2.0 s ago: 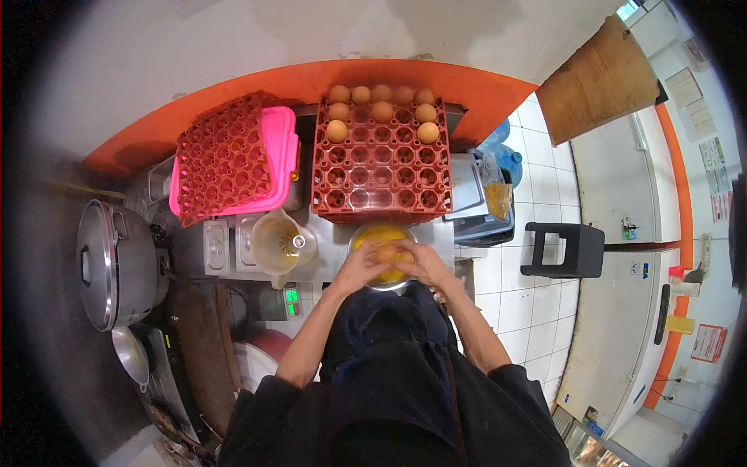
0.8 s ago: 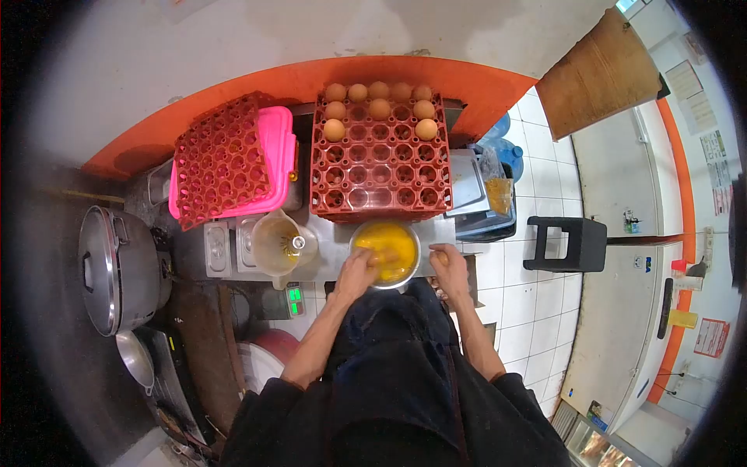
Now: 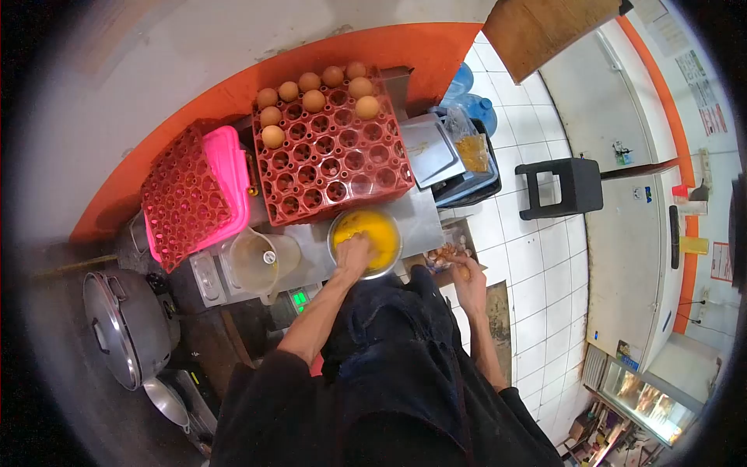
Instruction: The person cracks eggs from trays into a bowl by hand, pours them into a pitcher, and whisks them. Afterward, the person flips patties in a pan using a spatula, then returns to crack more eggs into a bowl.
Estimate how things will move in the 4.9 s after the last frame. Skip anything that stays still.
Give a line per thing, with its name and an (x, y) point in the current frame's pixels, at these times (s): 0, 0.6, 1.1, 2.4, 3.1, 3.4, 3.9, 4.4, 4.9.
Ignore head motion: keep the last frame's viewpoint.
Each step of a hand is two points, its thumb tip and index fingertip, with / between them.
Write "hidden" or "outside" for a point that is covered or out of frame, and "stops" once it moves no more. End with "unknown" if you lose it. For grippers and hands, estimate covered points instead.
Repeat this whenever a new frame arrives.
brown egg: (462, 272) (470, 288) (470, 287) (471, 284) (466, 271) (464, 265) (432, 270) (393, 246) (362, 242)
brown egg: (366, 107) (366, 107) (366, 107) (366, 107) (366, 107) (366, 107) (359, 100) (368, 258) (348, 249)
left hand: (376, 252)/(365, 239) (377, 249)/(367, 240) (378, 251)/(367, 241) (419, 269)/(405, 253) (441, 200)/(429, 187) (370, 117)/(348, 107) (363, 100)/(352, 93) (360, 264)/(364, 246) (342, 252)/(345, 240)
right hand: (455, 266)/(457, 260) (461, 282)/(463, 276) (462, 280)/(464, 275) (465, 278)/(466, 272) (475, 272)/(475, 267) (456, 256)/(456, 251) (438, 260)/(430, 248) (388, 246)/(391, 230) (355, 243)/(359, 217)

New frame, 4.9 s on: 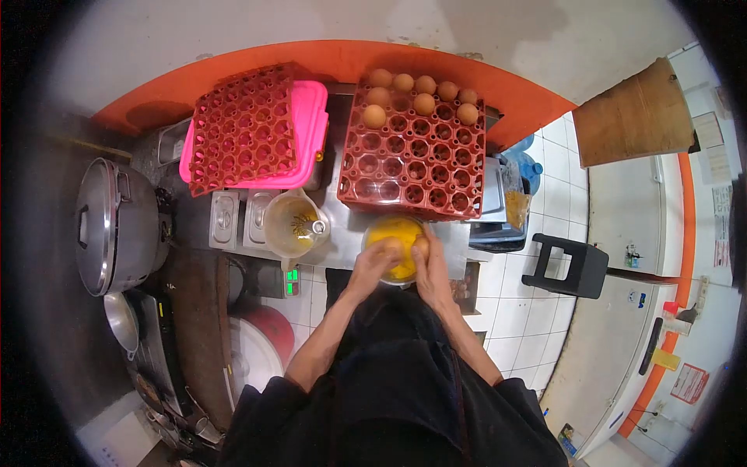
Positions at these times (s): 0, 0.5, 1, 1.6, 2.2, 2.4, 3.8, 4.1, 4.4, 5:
brown egg: (419, 249) (421, 250) (415, 253) (452, 281) (484, 304) (498, 315) (452, 253) (443, 248) (426, 257) (425, 260)
brown egg: (392, 250) (392, 248) (399, 248) (398, 250) (469, 295) (479, 296) hidden hidden hidden hidden
brown egg: (373, 116) (373, 116) (373, 116) (373, 116) (373, 116) (373, 116) (406, 251) stops
left hand: (392, 250)/(395, 240) (391, 248)/(392, 240) (402, 258)/(398, 242) (394, 262)/(394, 241) (462, 306)/(472, 286) (463, 297)/(471, 279) (410, 256)/(410, 241) (402, 251)/(401, 239) (403, 251)/(403, 238) (395, 263)/(398, 243)
right hand: (414, 247)/(424, 226) (412, 248)/(414, 231) (404, 259)/(407, 241) (408, 260)/(407, 238) (477, 301)/(484, 287) (491, 312)/(499, 303) (448, 253)/(463, 236) (439, 249)/(446, 231) (413, 261)/(413, 239) (410, 264)/(410, 244)

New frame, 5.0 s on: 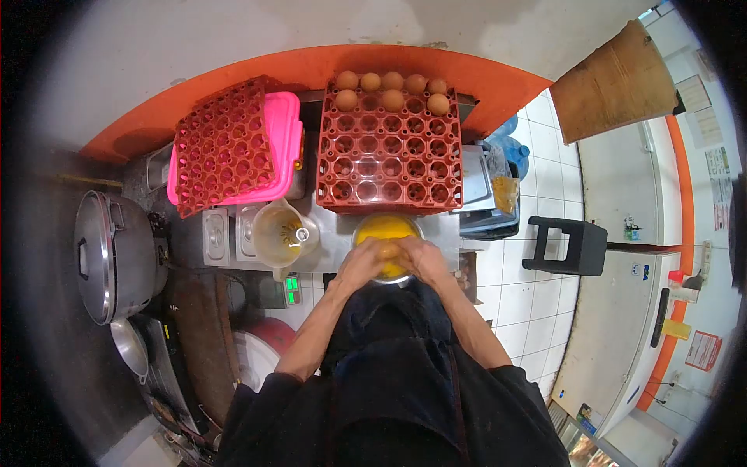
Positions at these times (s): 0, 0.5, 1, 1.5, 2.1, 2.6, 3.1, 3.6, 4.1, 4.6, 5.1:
brown egg: (412, 255) (412, 257) (483, 297) (473, 306) (445, 258) (413, 246) (410, 253) (406, 251) (424, 261) (441, 270) (495, 255)
brown egg: (389, 251) (396, 252) (462, 287) hidden hidden hidden hidden hidden hidden hidden hidden
brown egg: (345, 100) (345, 100) (345, 100) (345, 98) (400, 239) (387, 249) (388, 246) (389, 247) (390, 250) (424, 264) hidden
left hand: (383, 261)/(385, 242) (393, 263)/(389, 240) (439, 282)/(443, 258) (358, 103)/(338, 88) (401, 240)/(402, 218) (389, 248)/(390, 237) (393, 250)/(390, 236) (388, 258)/(388, 237) (383, 261)/(387, 238) (425, 273)/(426, 251) (427, 284)/(429, 263)
right hand: (399, 261)/(396, 242) (401, 261)/(403, 246) (472, 297)/(477, 279) (466, 304)/(472, 289) (449, 259)/(449, 243) (411, 247)/(422, 221) (399, 257)/(399, 237) (396, 257)/(400, 239) (400, 258)/(395, 238) (432, 271)/(435, 255) (496, 255)/(498, 237)

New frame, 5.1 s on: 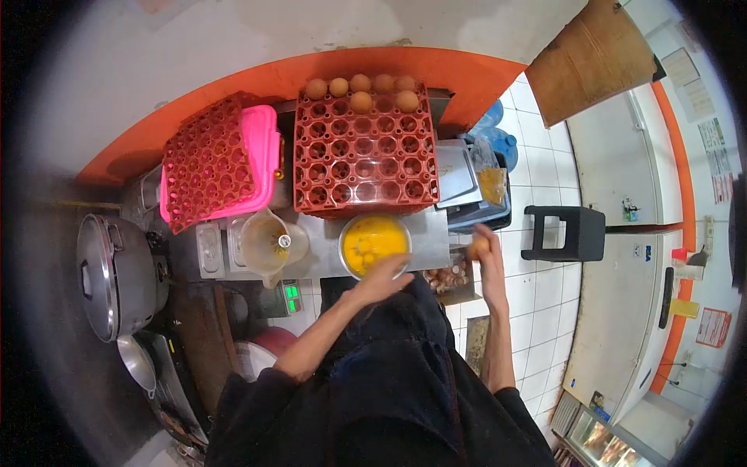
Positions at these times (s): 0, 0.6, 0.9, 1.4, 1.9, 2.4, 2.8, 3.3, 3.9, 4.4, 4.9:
steel mixing bowl: (375, 248) (375, 248) (375, 248) (378, 250) (360, 273) (329, 276) (308, 264) (303, 260) (296, 261) (274, 261) (267, 263)
clear plastic pitcher: (273, 244) (273, 244) (273, 244) (273, 244) (265, 245) (276, 261) (278, 261) (271, 262) (271, 261) (280, 262) (279, 269)
metal whisk: (284, 243) (284, 243) (284, 243) (251, 247) (251, 242) (270, 252) (273, 250) (264, 251) stops
brown egg: (479, 248) (413, 164) stops
left hand: (412, 282)/(413, 261) (314, 290)/(300, 278) (302, 244)/(283, 229) (227, 240)/(226, 239) (246, 243)/(241, 231) (255, 255)/(253, 240) (256, 253)/(256, 242) (249, 253)/(252, 243) (246, 252)/(251, 243) (253, 253)/(258, 244) (254, 252)/(257, 242)
right hand: (477, 247)/(478, 229) (426, 229)/(441, 210) (402, 268)/(416, 251) (394, 272)/(402, 257) (372, 305)/(397, 285) (340, 314)/(373, 296) (326, 303)/(362, 287) (322, 299)/(355, 283) (319, 301)/(348, 283) (308, 300)/(318, 274) (308, 297)/(305, 273)

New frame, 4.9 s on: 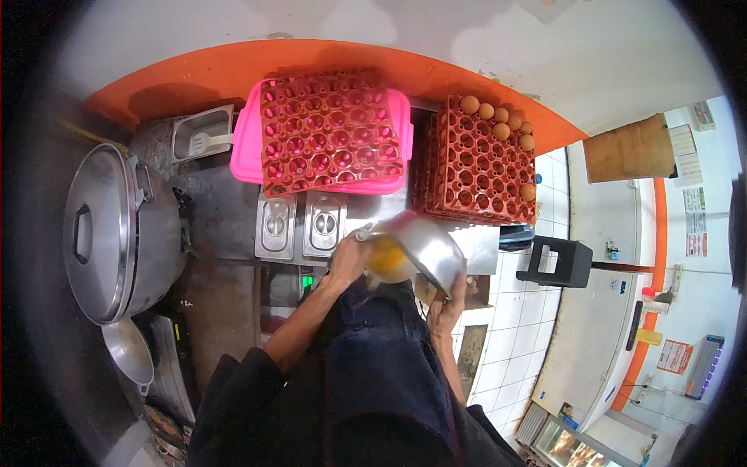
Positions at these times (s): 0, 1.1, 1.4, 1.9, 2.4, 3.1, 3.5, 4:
steel mixing bowl: (420, 251) (464, 264) (447, 272) (438, 250) stops
left hand: (375, 237)/(370, 227) (382, 242)/(373, 231) (381, 242)/(373, 231) (376, 237)/(367, 232) (362, 232)/(351, 231) (346, 252)/(332, 248) (432, 331)/(418, 325) (498, 322)/(487, 313)
right hand: (441, 287)/(459, 264) (456, 295)/(460, 284) (451, 294)/(464, 287) (443, 269)/(446, 265) (466, 293)/(471, 288) (466, 379)/(471, 378) (497, 386)/(501, 387) (534, 372)/(535, 371)

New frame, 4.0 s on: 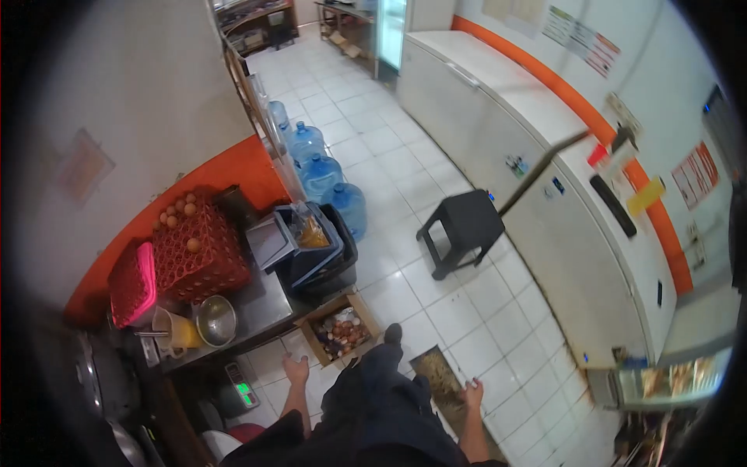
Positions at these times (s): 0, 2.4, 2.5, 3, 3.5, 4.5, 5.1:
left hand: (306, 357)/(289, 353) (315, 90)/(308, 100) (315, 82)/(308, 92) (302, 84)/(300, 93) (273, 74)/(268, 81) (231, 91)/(229, 97) (215, 95)/(214, 102)
right hand: (466, 381)/(473, 377) (370, 74)/(371, 78) (365, 70)/(366, 74) (335, 63)/(335, 65) (308, 54)/(308, 57) (248, 65)/(249, 67) (226, 69)/(227, 72)

